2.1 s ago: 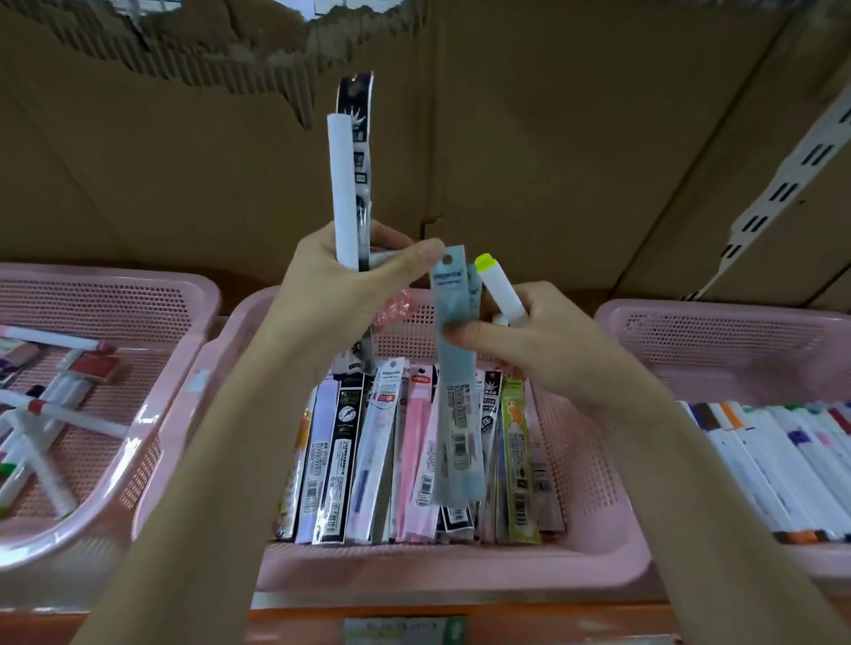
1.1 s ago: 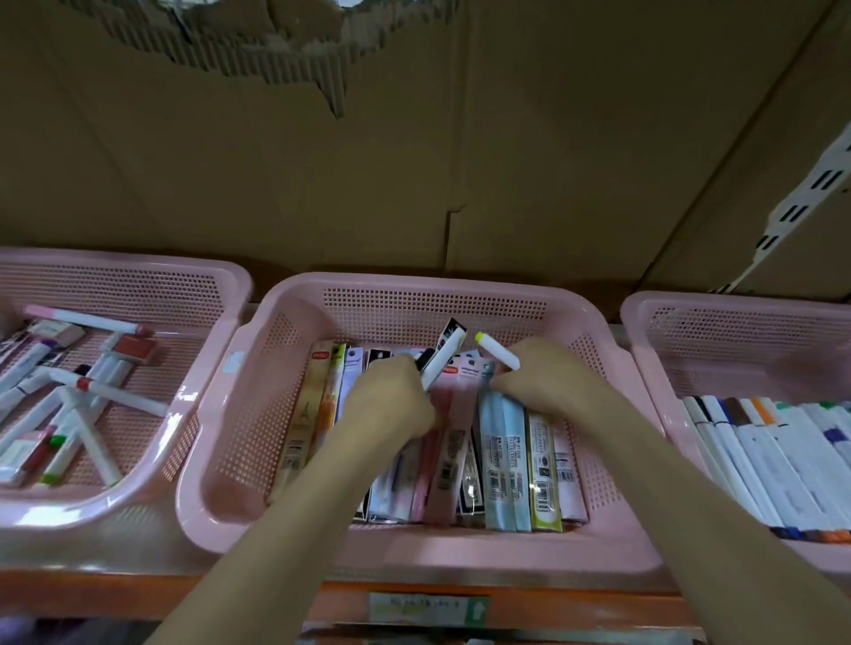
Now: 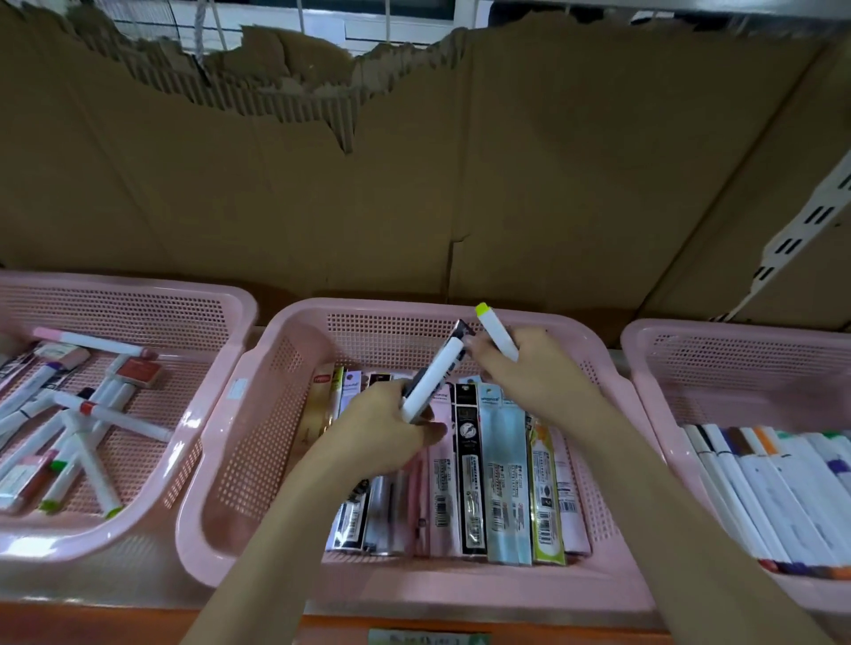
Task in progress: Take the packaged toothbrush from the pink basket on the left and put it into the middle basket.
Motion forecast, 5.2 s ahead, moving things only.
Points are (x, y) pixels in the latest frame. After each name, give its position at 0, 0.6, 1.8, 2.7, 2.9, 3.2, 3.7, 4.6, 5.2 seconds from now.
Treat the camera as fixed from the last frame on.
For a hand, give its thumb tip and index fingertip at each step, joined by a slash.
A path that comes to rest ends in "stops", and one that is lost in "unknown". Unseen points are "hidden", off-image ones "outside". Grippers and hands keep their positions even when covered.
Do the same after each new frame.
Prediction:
black packaged toothbrush: (439, 359) (453, 353) (410, 351) (297, 480) (297, 480) (297, 480) hidden hidden hidden
white marker with yellow tip: (499, 334) (514, 342) (483, 300) (482, 333) (716, 363) outside outside outside outside
plain white marker: (431, 380) (408, 382) (276, 305) (343, 301) (472, 306) (692, 331) (757, 366) (765, 397) outside
white marker with black cap: hidden hidden (215, 464) hidden hidden hidden hidden (828, 417) outside
red and white eraser: hidden hidden (301, 348) hidden hidden hidden (825, 446) hidden hidden
left hand: (441, 420)/(427, 413) (427, 425)/(412, 420) (322, 347)/(308, 343) (363, 317)/(367, 316) (505, 329)/(507, 341) (750, 362)/(747, 378) (827, 394)/(810, 381) (829, 433)/(800, 409) outside
right hand: (466, 337)/(491, 373) (450, 342)/(465, 348) (446, 297)/(458, 312) (453, 321)/(468, 372) (681, 301)/(664, 364) outside outside outside outside

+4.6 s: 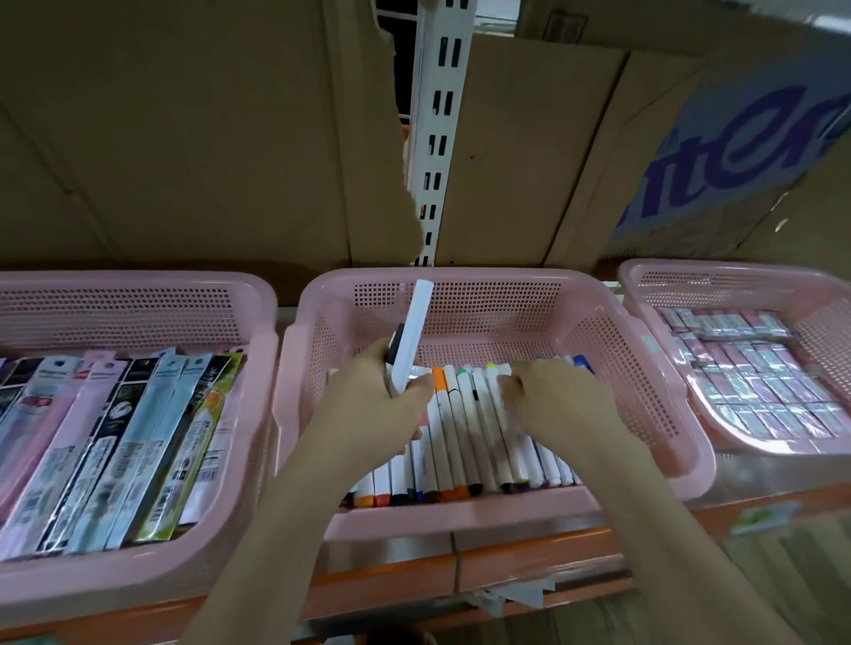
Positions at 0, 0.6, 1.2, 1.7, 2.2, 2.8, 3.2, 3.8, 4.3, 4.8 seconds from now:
plain white marker: (411, 336) (499, 340) (532, 412) (568, 422) stops
white marker with black cap: (395, 348) (478, 360) (469, 337) (538, 340) (561, 371) (522, 415) (526, 422) stops
slim white marker: hidden hidden (489, 332) (537, 296) (464, 333) (458, 342) (502, 368) (611, 323) (566, 421) (575, 437)
red and white eraser: hidden hidden (551, 367) (602, 327) (533, 377) (523, 381) hidden hidden hidden (515, 338)
left hand: (432, 364)/(423, 344) (485, 384)/(476, 381) (487, 316)/(478, 319) (510, 274)/(524, 279) (482, 328)/(481, 331) (468, 331)/(476, 334) (497, 363)/(491, 360) (471, 355)/(472, 363) (529, 379)/(506, 369) (508, 327)/(496, 359)
right hand: (507, 363)/(518, 388) (541, 280)/(531, 302) (529, 351)/(524, 340) (542, 386)/(575, 413) (558, 398)/(610, 418) (511, 387)/(503, 358) (502, 338)/(491, 345) (636, 249)/(621, 270) (537, 351)/(527, 340) (536, 372)/(527, 350)

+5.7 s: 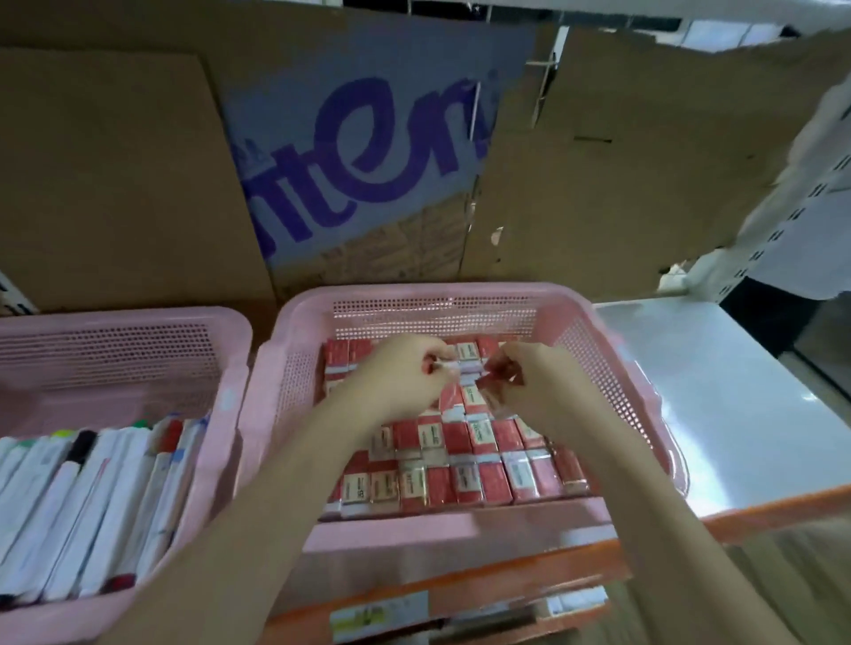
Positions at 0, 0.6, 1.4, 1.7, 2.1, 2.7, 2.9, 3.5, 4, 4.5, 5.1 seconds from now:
red and white eraser: (455, 368) (477, 386) (488, 384) (498, 379) (498, 379) hidden hidden hidden hidden hidden hidden
left hand: (457, 359)/(458, 344) (424, 400)/(422, 350) (456, 412)/(445, 346) (481, 411)/(471, 354) (413, 399)/(414, 358) (286, 392)/(284, 381) outside outside outside outside outside
right hand: (488, 376)/(486, 372) (464, 390)/(458, 366) (479, 385)/(466, 363) (527, 381)/(515, 362) (506, 402)/(496, 378) (455, 411)/(436, 404) (257, 447)/(259, 430) outside outside outside outside

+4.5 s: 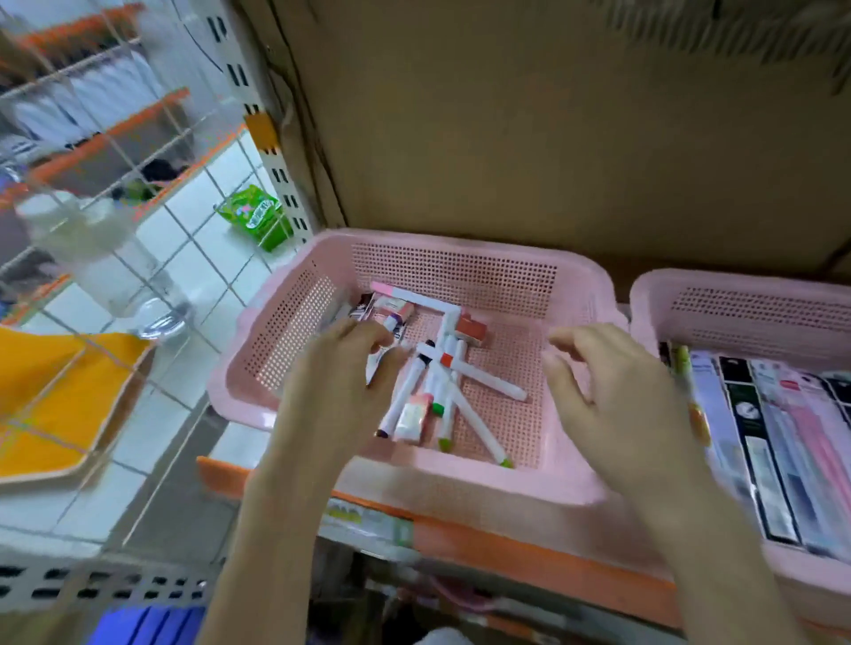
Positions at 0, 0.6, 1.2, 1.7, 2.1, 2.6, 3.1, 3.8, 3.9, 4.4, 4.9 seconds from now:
white marker with purple tip: hidden hidden hidden hidden (359, 368) (357, 316) (380, 293) outside outside outside outside
white marker with dark ring: hidden (350, 373) (378, 369) hidden hidden hidden hidden outside outside outside (824, 316)
white marker with red band: (472, 372) (439, 361) (476, 333) (486, 346) (493, 356) (464, 365) (497, 293) outside outside outside outside
white marker with lime end: (472, 419) (472, 419) (472, 419) (472, 419) (472, 419) (460, 414) (484, 355) outside outside outside outside
white marker with green end: hidden hidden hidden hidden hidden hidden (498, 313) outside outside outside outside
red wrapped eraser: (469, 330) (469, 330) (469, 330) (461, 327) hidden hidden hidden hidden hidden outside outside
clear packaged toothbrush: hidden hidden hidden hidden hidden (324, 383) (377, 280) outside outside outside (825, 405)
black and white packaged toothbrush: hidden (318, 352) (341, 344) (357, 338) (375, 327) (349, 295) (377, 263) outside outside outside outside
left hand: (395, 341)/(391, 339) (327, 315)/(329, 313) (382, 364)/(355, 311) (362, 363)/(345, 358) (370, 356)/(350, 360) (349, 332)/(341, 327) (385, 310)/(376, 301) outside outside outside outside
right hand: (548, 348)/(542, 337) (453, 385)/(453, 353) (470, 343)/(471, 349) (465, 340)/(467, 319) (474, 368)/(490, 349) (462, 379)/(479, 374) (474, 334)/(497, 335) outside outside outside outside

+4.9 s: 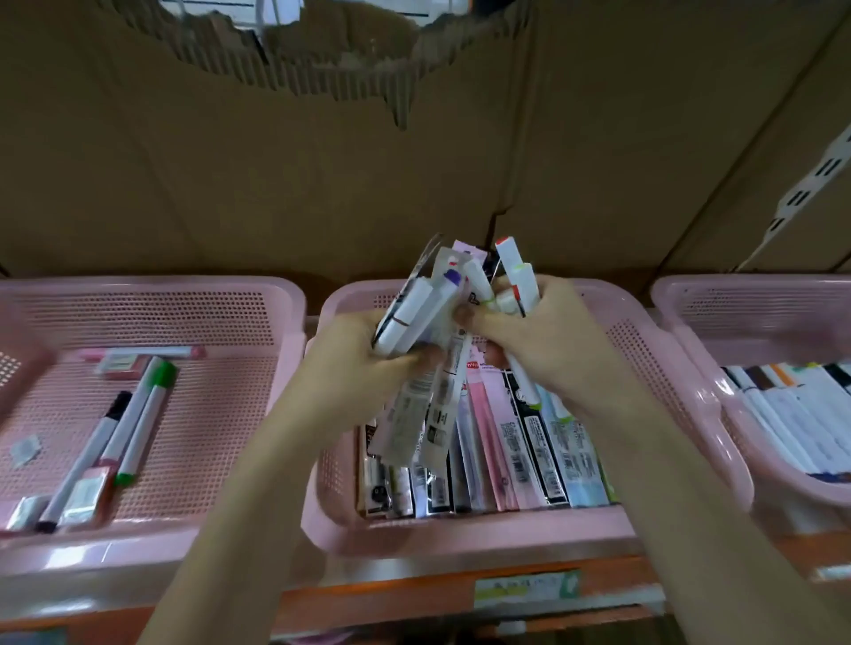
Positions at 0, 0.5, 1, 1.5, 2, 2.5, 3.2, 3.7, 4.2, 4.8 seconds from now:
white marker with purple tip: (425, 313) (433, 373) (426, 327) (408, 319) (387, 311) (333, 326) (338, 320) (609, 287) outside outside
white marker with dark ring: (403, 317) (398, 320) (394, 323) (374, 312) (353, 300) (313, 309) (335, 309) (542, 287) (832, 309) (791, 324)
white marker with red band: (508, 295) hidden hidden hidden hidden hidden (419, 358) hidden hidden (827, 349)
white marker with lime end: (503, 330) (570, 364) (512, 363) (539, 345) (553, 311) (479, 330) (418, 369) (665, 318) outside (805, 435)
white marker with green end: (539, 332) (559, 312) (558, 306) (556, 299) (589, 283) (501, 310) (636, 325) (735, 336) outside (841, 365)
red wrapped eraser: (493, 355) (562, 371) hidden hidden hidden (476, 347) hidden hidden hidden hidden
clear packaged toothbrush: (412, 392) (409, 457) (400, 435) (400, 435) (400, 435) (400, 435) (400, 435) hidden hidden hidden
white and pink packaged toothbrush: (449, 379) (534, 400) (528, 440) stops
black and white packaged toothbrush: (410, 286) (420, 362) (398, 310) (481, 345) (506, 326) (431, 395) (413, 441) (404, 400) (404, 400) hidden
left hand: (442, 348)/(430, 359) (415, 398)/(400, 395) (429, 345)/(404, 367) (476, 363)/(458, 354) (366, 327)/(349, 339) (340, 330)/(317, 345) (359, 328)/(345, 343) (569, 300)/(555, 330) (837, 299)/(850, 339) (835, 340)/(801, 330)
right hand: (453, 306)/(469, 318) (522, 347)/(539, 349) (512, 391)/(529, 388) (496, 318)/(514, 336) (526, 283)/(542, 273) (438, 314)/(456, 307) (422, 380)/(427, 377) (657, 290)/(662, 292) outside (823, 368)/(803, 336)

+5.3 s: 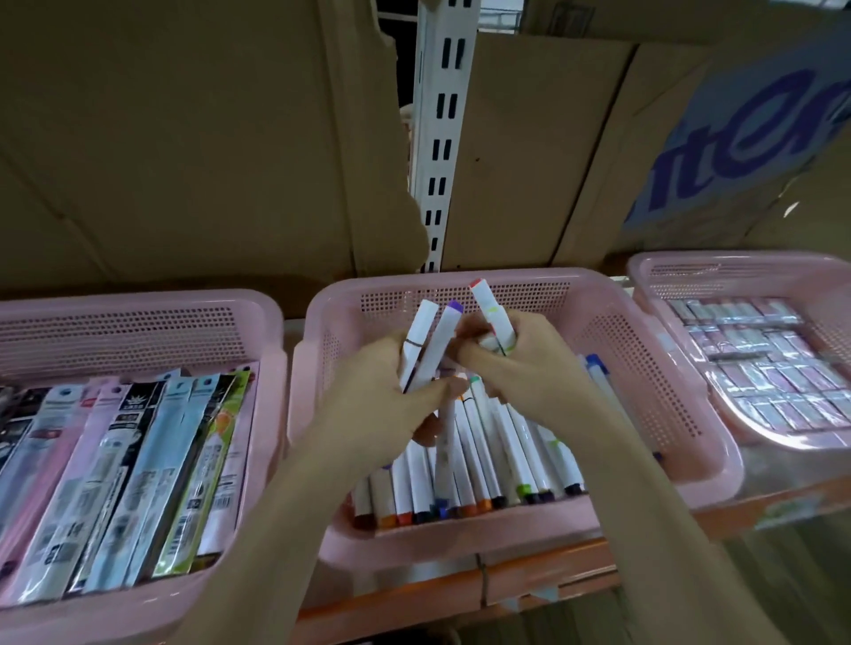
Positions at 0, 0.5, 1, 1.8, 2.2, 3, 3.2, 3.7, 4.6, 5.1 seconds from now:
white marker with purple tip: (436, 346) (509, 357) (529, 333) (538, 364) (535, 340) (539, 438) stops
white marker with dark ring: (416, 343) (497, 337) (511, 317) (526, 347) (525, 324) (531, 370) (506, 332) (487, 405) hidden hidden
white marker with red band: (507, 344) (527, 331) (546, 319) (576, 317) (593, 316) (599, 356) (597, 328) (593, 358) (628, 407) (628, 407)
white marker with green end: (497, 322) (604, 301) (573, 329) (678, 343) (648, 386) (631, 431) (631, 431) hidden hidden hidden
left hand: (458, 369)/(455, 358) (514, 370)/(495, 374) (522, 354)/(510, 367) (530, 370)/(522, 396) (537, 337)/(520, 352) (530, 397)/(509, 379) (537, 320)/(510, 348) (495, 338)/(488, 317) (610, 347)/(582, 353) (800, 363)/(769, 355)
right hand: (448, 340)/(448, 351) (582, 322)/(587, 315) (574, 346)/(572, 342) (634, 290)/(612, 303) (596, 332)/(616, 355) (622, 364)/(614, 354) (598, 325)/(608, 340) (620, 370)/(607, 378) (754, 327)/(765, 317) (775, 331)/(771, 319)

